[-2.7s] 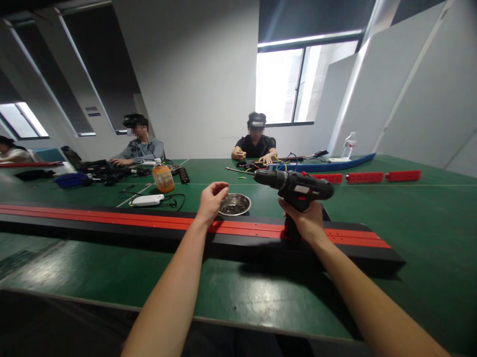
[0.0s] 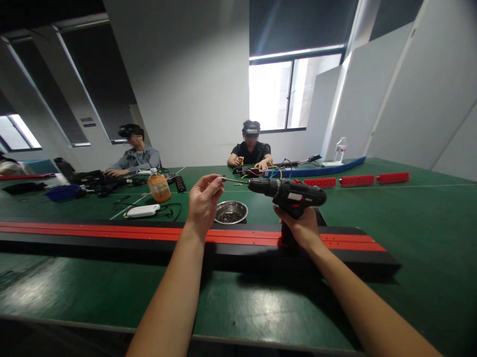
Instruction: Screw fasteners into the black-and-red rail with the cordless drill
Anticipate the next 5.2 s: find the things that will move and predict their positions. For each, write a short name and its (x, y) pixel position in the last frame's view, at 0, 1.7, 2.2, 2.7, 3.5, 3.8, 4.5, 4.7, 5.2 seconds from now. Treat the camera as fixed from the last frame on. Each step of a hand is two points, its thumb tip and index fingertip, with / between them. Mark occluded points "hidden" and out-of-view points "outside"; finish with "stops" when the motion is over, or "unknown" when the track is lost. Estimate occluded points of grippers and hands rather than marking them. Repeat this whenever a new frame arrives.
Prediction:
black and red cordless drill: (291, 196) hidden hidden hidden (261, 189) (261, 189) (300, 189) (294, 192) (299, 197)
small dark screw: (224, 178) hidden hidden hidden (253, 246) (252, 247) hidden hidden hidden
left hand: (222, 180)/(217, 177) (226, 199)/(224, 201) (228, 204)/(228, 205) (231, 207)/(230, 208) (236, 216)/(237, 221) (237, 216)/(237, 223) (237, 216)/(238, 221) stops

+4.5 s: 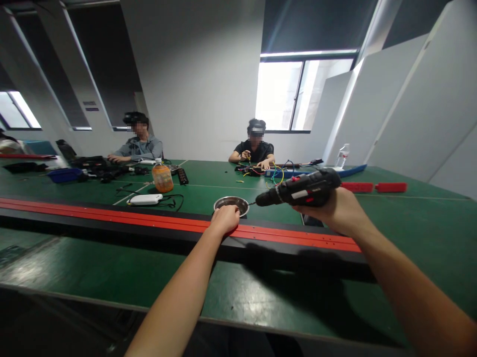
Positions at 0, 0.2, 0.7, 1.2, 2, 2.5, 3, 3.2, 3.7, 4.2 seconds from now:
small dark screw: hidden hidden hidden hidden hidden hidden hidden hidden (231, 184) (231, 172)
left hand: (239, 211)/(239, 216) (239, 212)/(240, 216) (239, 212)/(242, 216) (238, 211)/(234, 215) (238, 212)/(237, 217) (239, 213)/(240, 214) (238, 215)/(241, 213) (238, 215)/(242, 213) (232, 187)/(227, 182) (229, 174)/(224, 171)
right hand: (295, 207)/(301, 198) (283, 203)/(289, 190) (284, 204)/(294, 194) (283, 205)/(290, 206) (285, 204)/(290, 204) (284, 204)/(289, 204) (284, 204)/(288, 208) stops

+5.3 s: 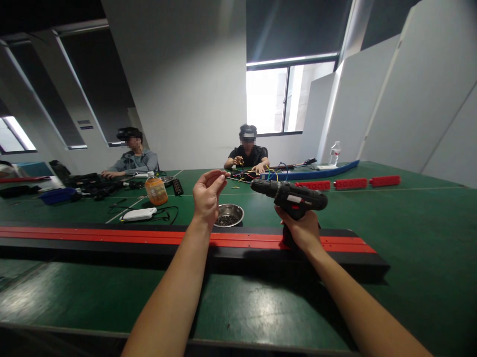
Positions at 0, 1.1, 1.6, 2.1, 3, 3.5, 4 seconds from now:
black and red cordless drill: (292, 198) (292, 200) (293, 211) (295, 204) (250, 188) (251, 189) (287, 186)
small dark screw: (227, 176) (225, 181) (239, 232) (249, 235) (246, 239) (246, 239) hidden
left hand: (225, 177)/(220, 172) (218, 188)/(217, 189) (226, 218)/(226, 220) (226, 219)/(226, 223) (231, 219)/(226, 228) stops
right hand: (276, 209)/(281, 211) (277, 210)/(282, 210) (293, 225)/(295, 220) (300, 217)/(306, 213) (257, 194)/(262, 184) (261, 198)/(263, 185) (279, 201)/(284, 188)

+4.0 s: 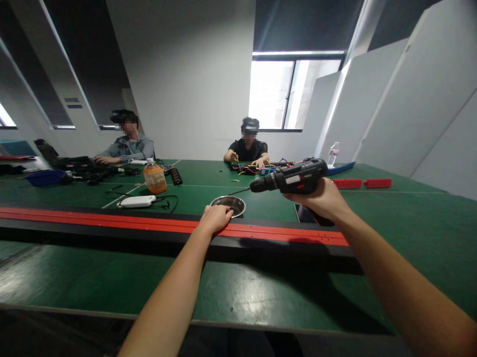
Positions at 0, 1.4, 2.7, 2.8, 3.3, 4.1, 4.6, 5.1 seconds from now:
black and red cordless drill: (295, 179) (299, 193) (299, 194) (299, 194) (299, 195) (302, 200) (300, 198) (274, 183)
small dark screw: hidden hidden (236, 174) (237, 174) (237, 175) (242, 216) (252, 226) (251, 228)
left hand: (233, 211)/(229, 217) (234, 199)/(232, 201) (236, 174)/(231, 171) (236, 174)/(232, 171) (236, 174)/(232, 172) (233, 208)/(234, 210) (234, 212)/(233, 215) (240, 213)/(231, 221)
right hand: (287, 194)/(291, 182) (283, 203)/(287, 208) (283, 203)/(288, 212) (283, 203)/(287, 211) (283, 203)/(287, 212) (297, 213)/(302, 208) (304, 213)/(312, 209) (287, 195)/(290, 184)

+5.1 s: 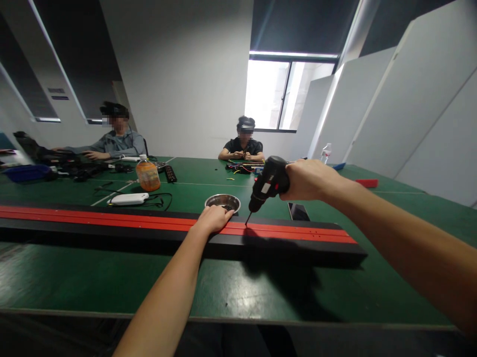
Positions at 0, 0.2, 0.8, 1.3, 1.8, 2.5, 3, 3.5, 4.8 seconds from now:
black and red cordless drill: (269, 181) (263, 180) (257, 183) (281, 175) (293, 192) (295, 192) (292, 195) stops
left hand: (235, 211)/(226, 219) (236, 212)/(226, 219) (235, 212)/(227, 219) (232, 209)/(227, 216) (229, 210)/(228, 215) (230, 195)/(228, 197) (225, 178)/(219, 174) (223, 181)/(219, 178) (227, 181)/(222, 178)
right hand: (281, 193)/(285, 182) (274, 190)/(274, 174) (273, 193)/(268, 176) (285, 191)/(293, 184) (279, 200)/(285, 198) (279, 202)/(283, 207) (276, 206)/(278, 207) stops

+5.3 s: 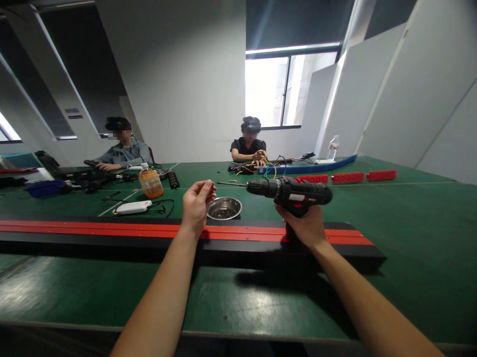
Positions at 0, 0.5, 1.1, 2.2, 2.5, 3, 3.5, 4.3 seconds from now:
black and red cordless drill: (294, 195) (283, 190) (270, 184) (287, 180) (280, 189) (283, 192) stops
small dark screw: (218, 182) (229, 202) (244, 229) hidden hidden hidden hidden hidden
left hand: (214, 184)/(213, 186) (228, 212)/(229, 215) (229, 213)/(228, 221) (228, 213)/(227, 221) (230, 213)/(227, 221) (230, 218)/(230, 219) (211, 181)/(208, 179) (213, 177)/(207, 174)

